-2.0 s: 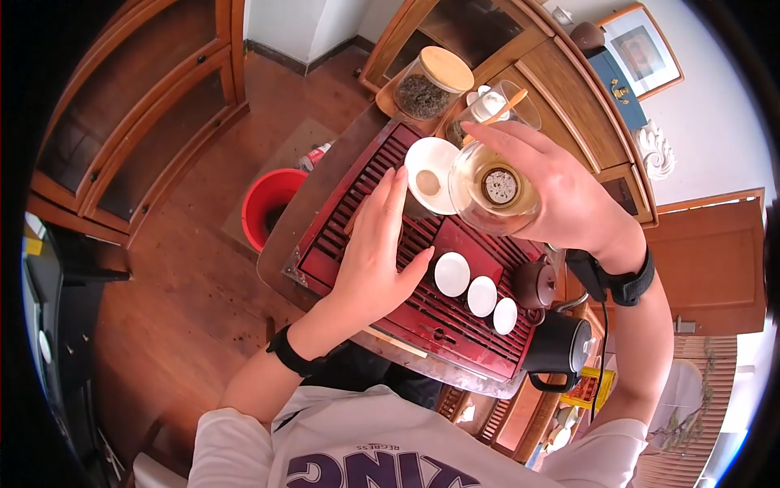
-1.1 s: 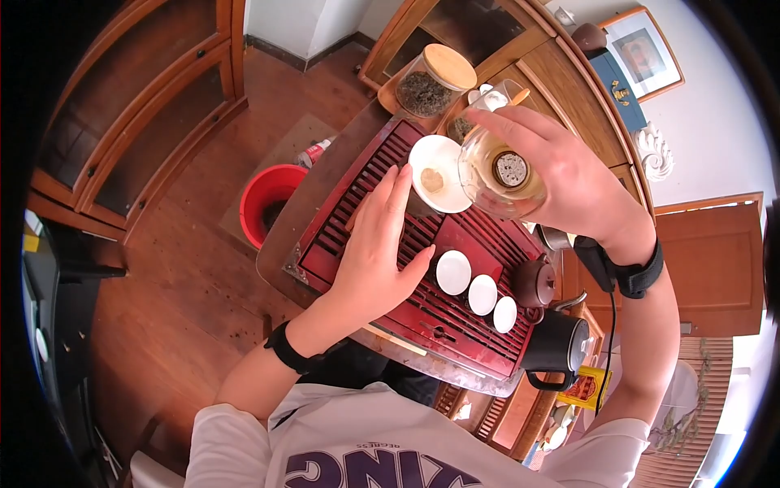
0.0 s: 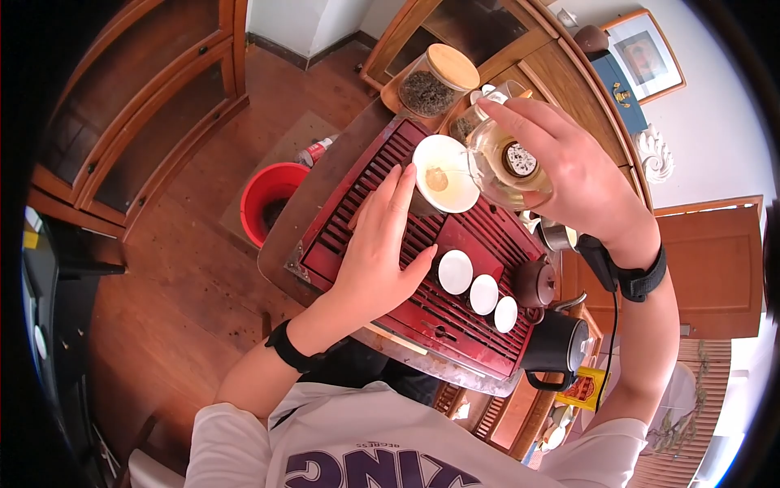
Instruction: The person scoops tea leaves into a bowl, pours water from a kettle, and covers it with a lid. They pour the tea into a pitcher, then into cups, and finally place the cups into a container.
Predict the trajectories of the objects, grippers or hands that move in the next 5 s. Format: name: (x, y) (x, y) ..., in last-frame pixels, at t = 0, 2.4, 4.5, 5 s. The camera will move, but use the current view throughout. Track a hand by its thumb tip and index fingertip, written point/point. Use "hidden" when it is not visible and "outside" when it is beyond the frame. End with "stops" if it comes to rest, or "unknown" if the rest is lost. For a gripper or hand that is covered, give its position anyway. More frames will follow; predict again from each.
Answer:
white pitcher with glass strainer: (514, 162) (511, 160) (527, 132) (519, 184)
right hand: (505, 180)/(481, 101) (504, 176)/(484, 102) (537, 144)/(488, 94) (501, 194)/(538, 135)

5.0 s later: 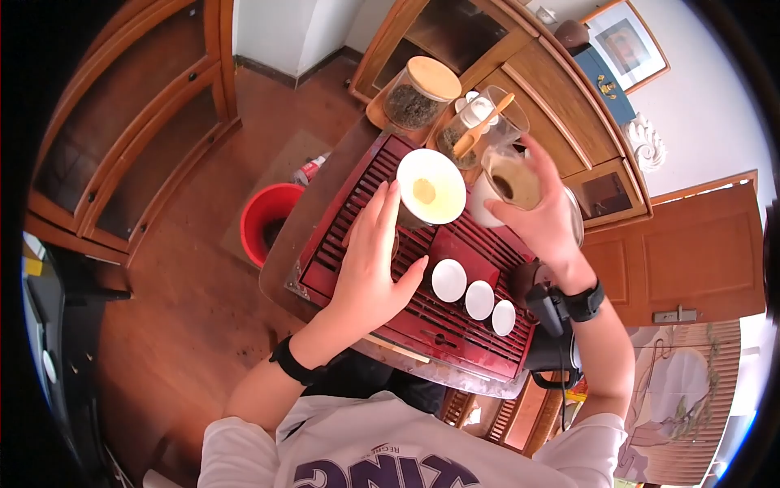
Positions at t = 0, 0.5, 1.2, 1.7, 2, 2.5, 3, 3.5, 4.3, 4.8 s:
white pitcher with glass strainer: (505, 189) (492, 203) stops
flared white tea bowl: (429, 188) (429, 188) (429, 188) (428, 187) (422, 184) (422, 185) (423, 183) (423, 183) (508, 264) (525, 285)
left hand: (417, 260)/(392, 184) (415, 259)/(394, 184) (411, 260)/(376, 182) (433, 222)/(448, 111) (433, 225)/(445, 122) (431, 220)/(445, 123) (433, 218)/(446, 123) (430, 215)/(455, 124) (503, 302)/(558, 204) (517, 318)/(576, 235)
right hand: (488, 201)/(520, 138) (475, 220)/(513, 171) (517, 364)/(553, 349) (499, 358)/(519, 353) (493, 357)/(511, 351) stops

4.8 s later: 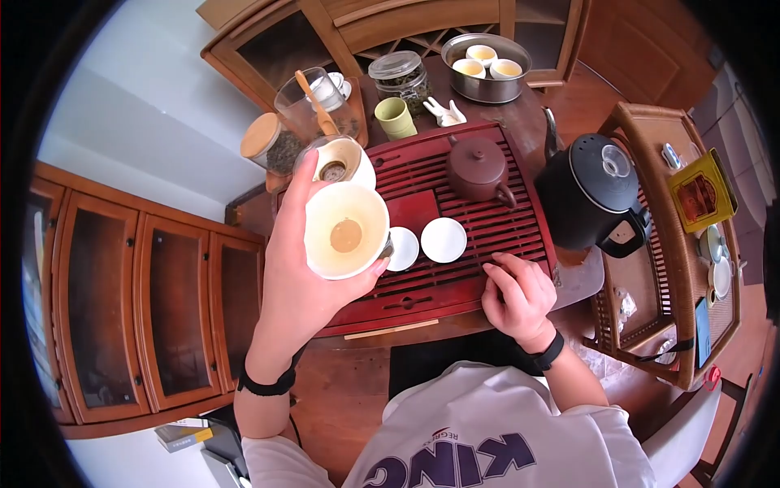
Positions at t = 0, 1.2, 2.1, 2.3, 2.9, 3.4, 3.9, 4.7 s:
flared white tea bowl: (346, 231) (370, 233) (349, 238) (336, 239) (334, 241) (329, 249) (317, 256) (328, 252)
small white-lined teacup: (444, 240) (428, 220) (403, 230) (401, 226) (456, 228) stops
small white-lined teacup: (401, 249) (401, 249) (401, 249) (401, 249) (401, 249) (401, 249) (401, 249) (382, 241)
left hand: (375, 261)/(311, 153) (391, 268)/(351, 152) (367, 270)/(337, 160) (359, 269)/(317, 164) (360, 273)/(308, 167) (358, 282)/(301, 175) (344, 289)/(284, 188) (348, 285)/(314, 178)
right hand: (494, 279)/(489, 263) (424, 246)/(429, 194) (405, 257)/(404, 205) (402, 254)/(401, 201) (453, 250)/(458, 206) (446, 258)/(457, 199) (399, 271)/(392, 206) (383, 270)/(376, 165)

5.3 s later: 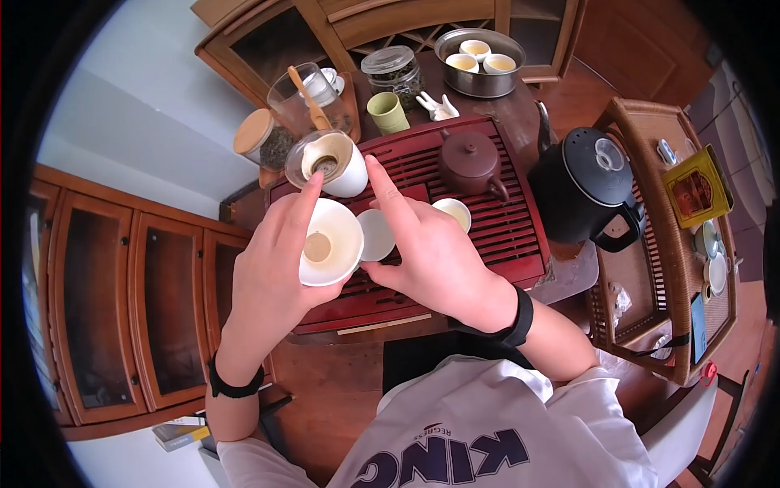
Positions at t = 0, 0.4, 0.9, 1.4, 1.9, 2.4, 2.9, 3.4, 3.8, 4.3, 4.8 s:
flared white tea bowl: (325, 243) (325, 242) (321, 243) (296, 236) (282, 243) (281, 253) (288, 258) (303, 258) (302, 251) (302, 256) (305, 264)
left hand: (333, 276)/(317, 173) (330, 277)/(326, 174) (326, 276)/(321, 179) (320, 263)/(268, 171) (308, 264)/(244, 183) (307, 274)/(241, 196) (311, 281)/(254, 198) (316, 287)/(286, 201) (321, 279)/(288, 202) (318, 280)/(284, 214) (328, 286)/(275, 218)
right hand: (375, 263)/(372, 156) (372, 265)/(369, 161) (367, 269)/(356, 167) (384, 255)/(371, 165) (391, 265)/(368, 189) (359, 277)/(339, 226) (350, 267)/(322, 202) (352, 271)/(333, 175) (356, 270)/(336, 176) stops

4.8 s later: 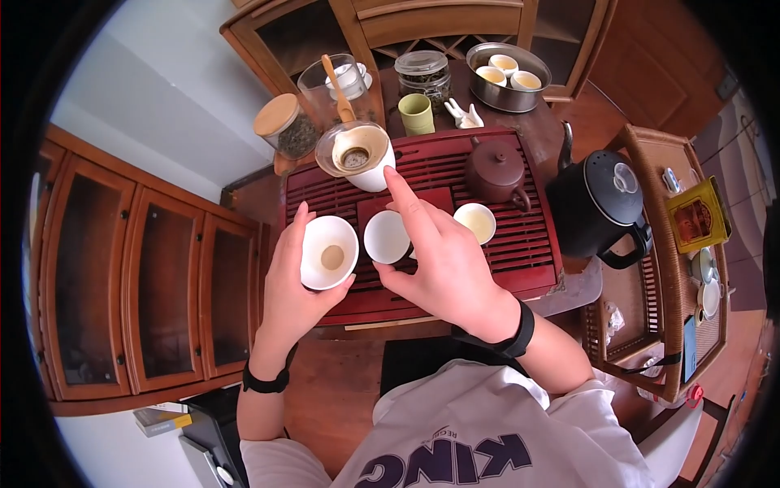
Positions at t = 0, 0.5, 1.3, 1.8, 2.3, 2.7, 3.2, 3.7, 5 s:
left hand: (348, 279)/(304, 201) (349, 270)/(306, 207) (373, 291)/(313, 206) (354, 272)/(305, 208) (342, 266)/(303, 205) (340, 266)/(320, 207) (345, 268)/(300, 206) (347, 266)/(296, 207) (351, 275)/(297, 210)
right hand: (389, 263)/(389, 167) (390, 264)/(393, 170) (391, 264)/(391, 173) (392, 265)/(393, 174) (393, 266)/(392, 176) (393, 265)/(392, 176) (391, 266)/(391, 178) (391, 268)/(392, 179) (387, 275)/(386, 185)

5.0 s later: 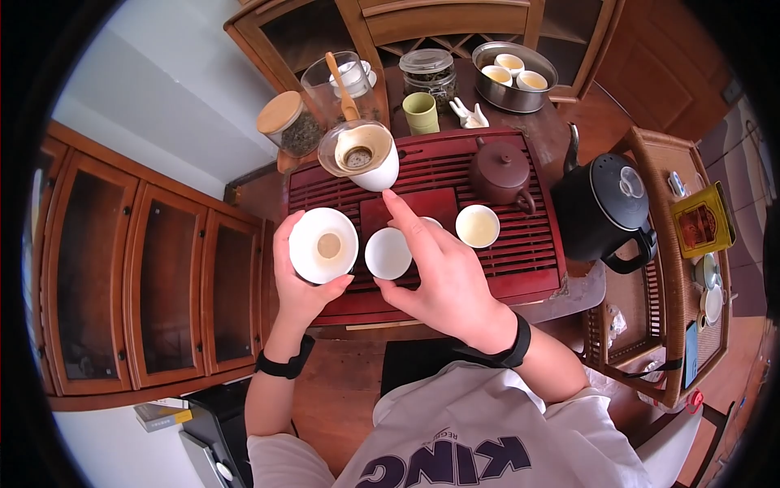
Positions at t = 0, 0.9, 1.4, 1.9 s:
flared white tea bowl: (324, 245) (322, 231) (319, 227) (296, 217)
small white-lined teacup: (388, 254) (375, 250) (363, 253) (365, 258)
left hand: (353, 276)/(299, 210) (344, 270)/(299, 188) (331, 259)/(310, 187) (327, 251)/(267, 175)
right hand: (389, 276)/(389, 187) (373, 275)/(381, 176) (361, 281)/(372, 169) (364, 285)/(384, 175)

